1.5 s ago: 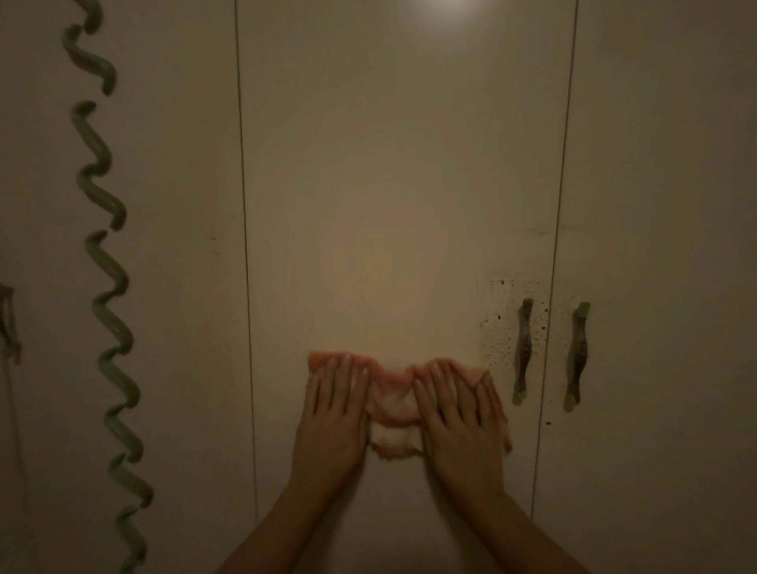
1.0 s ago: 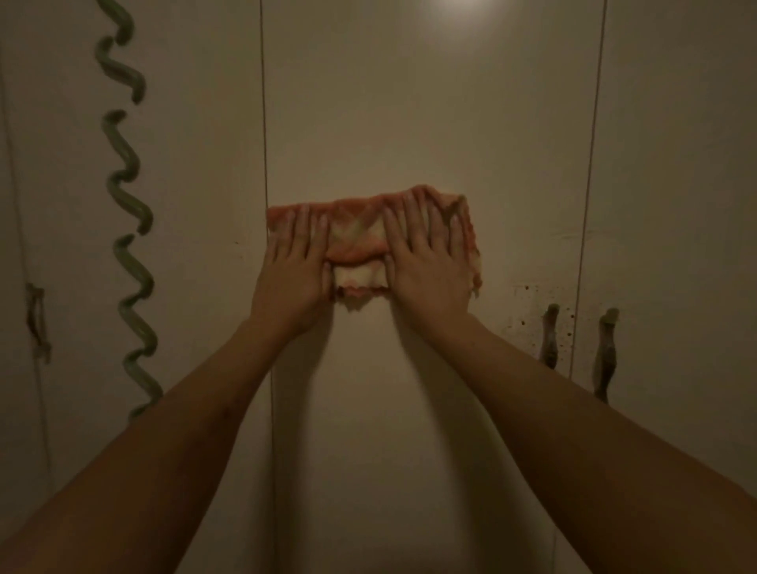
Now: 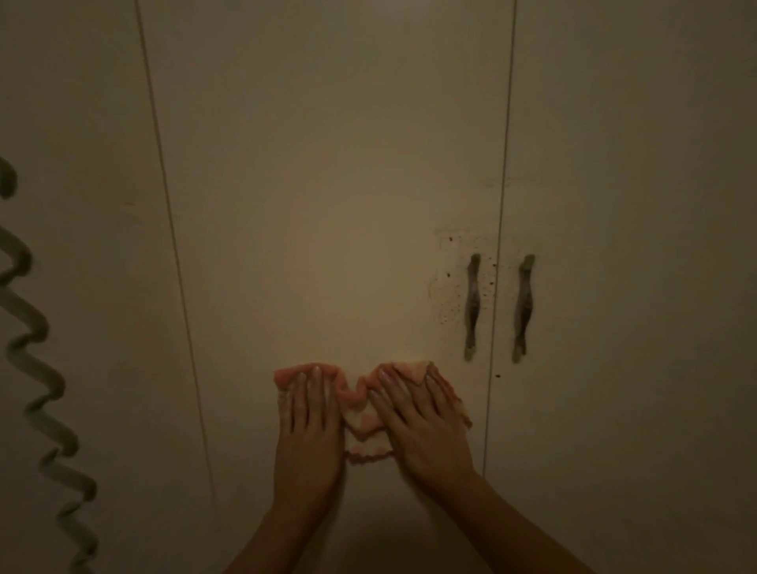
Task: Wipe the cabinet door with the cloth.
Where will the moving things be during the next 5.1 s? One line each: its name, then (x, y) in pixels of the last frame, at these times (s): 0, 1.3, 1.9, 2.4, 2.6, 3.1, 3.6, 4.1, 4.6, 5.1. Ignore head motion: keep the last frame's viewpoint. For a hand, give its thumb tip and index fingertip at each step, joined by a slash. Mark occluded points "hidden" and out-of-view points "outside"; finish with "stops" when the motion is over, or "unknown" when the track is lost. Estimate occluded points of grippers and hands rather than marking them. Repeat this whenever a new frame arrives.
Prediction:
pink and white cloth: (369, 411) (624, 452) (599, 495) (473, 482) (419, 473) (404, 463) (510, 470) (640, 477) (717, 481) (734, 392)
left hand: (332, 443)/(326, 384) (591, 465)/(593, 423) (551, 510)/(569, 472) (433, 494)/(445, 447) (382, 485)/(395, 436) (371, 480)/(374, 429) (474, 478)/(478, 434) (604, 479)/(607, 443) (683, 480)/(681, 449) (697, 417)/(703, 365)
right hand: (396, 422)/(378, 382) (647, 460)/(646, 414) (620, 503)/(624, 468) (501, 498)/(489, 459) (447, 485)/(429, 457) (431, 476)/(416, 455) (542, 492)/(523, 464) (670, 491)/(653, 451) (752, 500)/(732, 450) outside/(756, 354)

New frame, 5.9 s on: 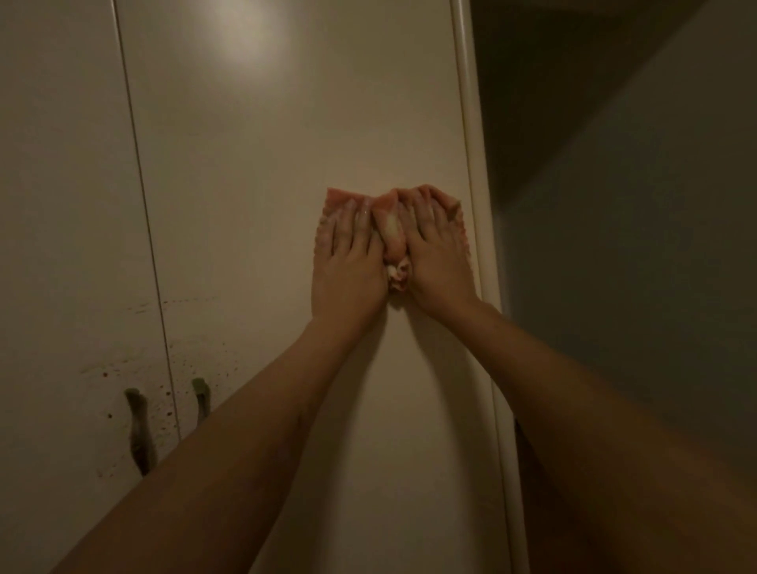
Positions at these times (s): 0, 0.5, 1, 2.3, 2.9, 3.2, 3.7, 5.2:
pink and white cloth: (393, 237) (403, 379) (422, 390) (208, 187) (140, 329) (158, 348) (135, 234) (64, 571)
left hand: (376, 261)/(372, 216) (395, 405)/(387, 350) (408, 422)/(402, 368) (182, 211)/(183, 161) (109, 362)/(107, 304) (121, 399)/(112, 347) (89, 263)/(74, 209) outside/(47, 541)
right hand: (383, 257)/(403, 198) (398, 389)/(416, 335) (407, 420)/(429, 347) (214, 198)/(210, 140) (123, 341)/(160, 288) (188, 360)/(178, 309) (153, 234)/(156, 176) outside/(87, 505)

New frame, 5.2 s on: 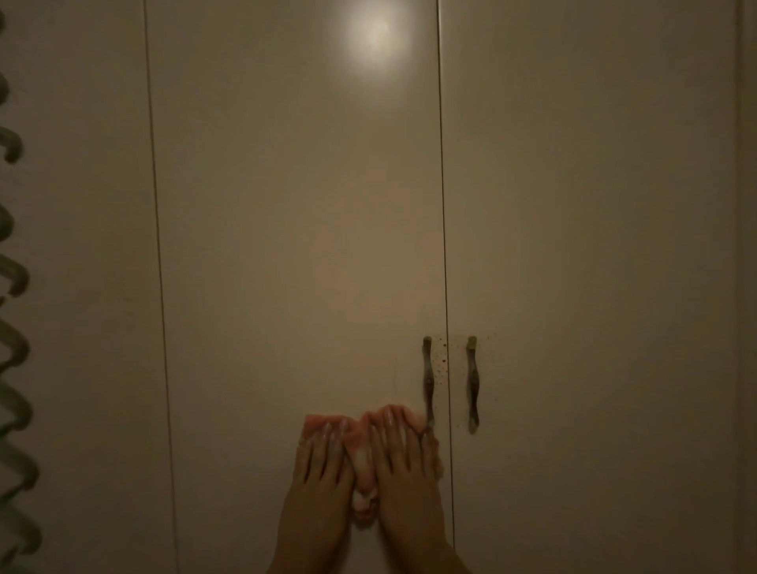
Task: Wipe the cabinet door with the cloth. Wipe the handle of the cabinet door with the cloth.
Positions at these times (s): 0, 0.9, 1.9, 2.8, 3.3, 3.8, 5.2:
pink and white cloth: (365, 459) (539, 463) (451, 273) (356, 408) (372, 483) (424, 492) (458, 319)
left hand: (352, 489)/(352, 437) (538, 500)/(518, 431) (450, 295)/(432, 244) (354, 431)/(347, 374) (383, 516)/(380, 451) (405, 442)/(442, 463) (385, 401)/(395, 379)
right hand: (367, 488)/(377, 418) (536, 487)/(541, 422) (447, 285)/(457, 237) (347, 440)/(369, 367) (366, 515)/(373, 444) (411, 459)/(394, 440) (449, 320)/(439, 308)

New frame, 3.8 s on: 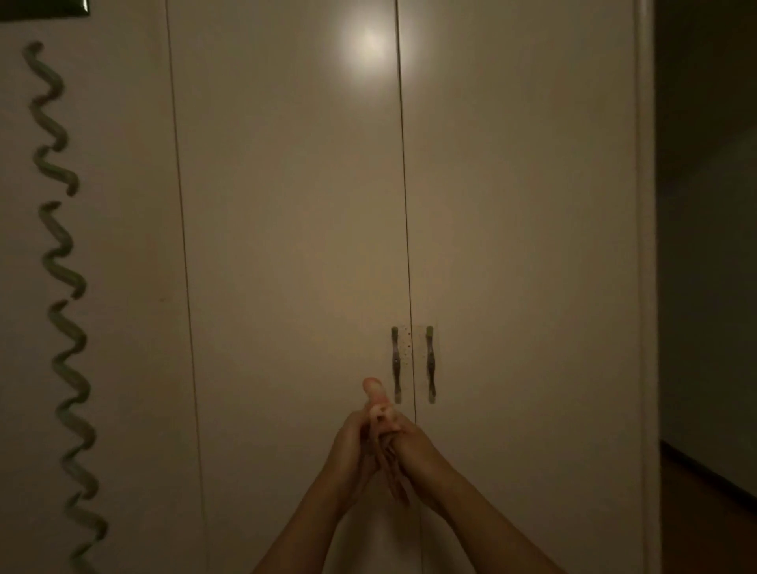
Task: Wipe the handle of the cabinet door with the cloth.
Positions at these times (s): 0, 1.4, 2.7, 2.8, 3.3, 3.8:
pink and white cloth: (384, 436) (417, 312) (426, 402) (430, 416) (460, 322) (453, 366)
left hand: (371, 401)/(399, 416) (358, 373)/(366, 357) (360, 393)/(372, 382) (362, 393)/(375, 381) (377, 387)/(389, 377) (388, 383)/(401, 372)
right hand: (375, 412)/(364, 401) (410, 312)/(403, 303) (415, 411)/(413, 390) (426, 426)/(420, 406) (454, 310)/(450, 318) (443, 375)/(438, 362)

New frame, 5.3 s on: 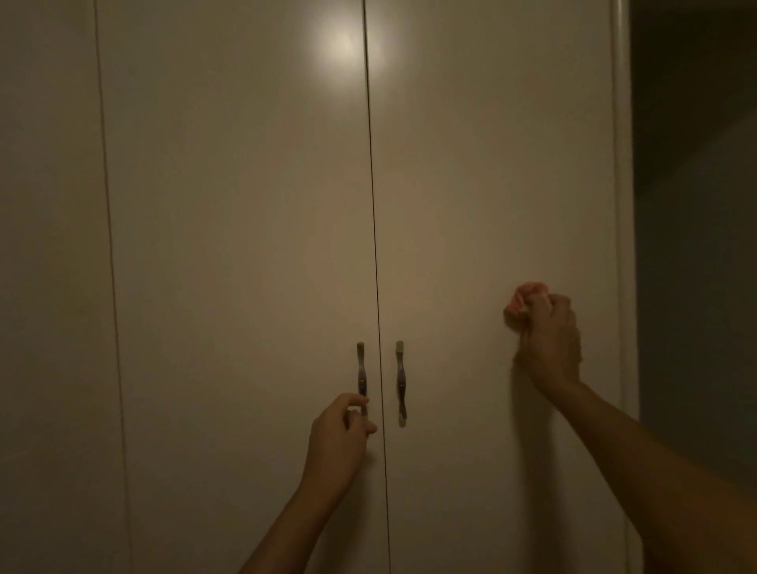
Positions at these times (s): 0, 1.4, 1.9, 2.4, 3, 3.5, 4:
pink and white cloth: (530, 312) (373, 306) (366, 328) (436, 331) (389, 375) (384, 445) (383, 386)
left hand: (352, 410)/(370, 402) (307, 421)/(328, 405) (297, 420)/(319, 405) (294, 425)/(316, 411) (292, 430)/(314, 418) (289, 434)/(312, 423) (287, 437)/(310, 425)
right hand: (526, 332)/(528, 302) (361, 303)/(359, 294) (370, 349)/(356, 321) (430, 344)/(425, 326) (384, 374)/(389, 355) (374, 426)/(371, 426) (374, 398)/(370, 375)

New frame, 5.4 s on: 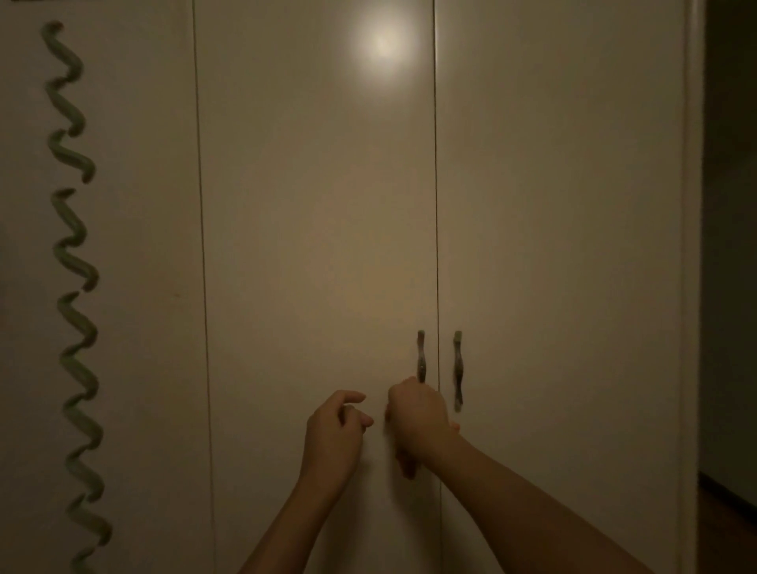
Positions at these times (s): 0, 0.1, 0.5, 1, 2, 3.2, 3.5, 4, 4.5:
pink and white cloth: (409, 434) (403, 414) (396, 367) (411, 442) (494, 389) (659, 226) (670, 211) (668, 339) (672, 309)
left hand: (347, 413)/(366, 401) (348, 412)/(367, 399) (338, 416)/(358, 402) (352, 417)/(371, 405) (373, 415)/(394, 404) (478, 373)/(500, 363) (508, 339)/(531, 331) (553, 351)/(579, 344) (546, 343)/(570, 334)
right hand: (400, 445)/(404, 417) (391, 408)/(390, 395) (395, 390)/(387, 360) (404, 467)/(392, 430) (497, 385)/(492, 373) (633, 223)/(644, 228) (659, 212)/(661, 194) (666, 343)/(656, 321) (673, 311)/(667, 292)

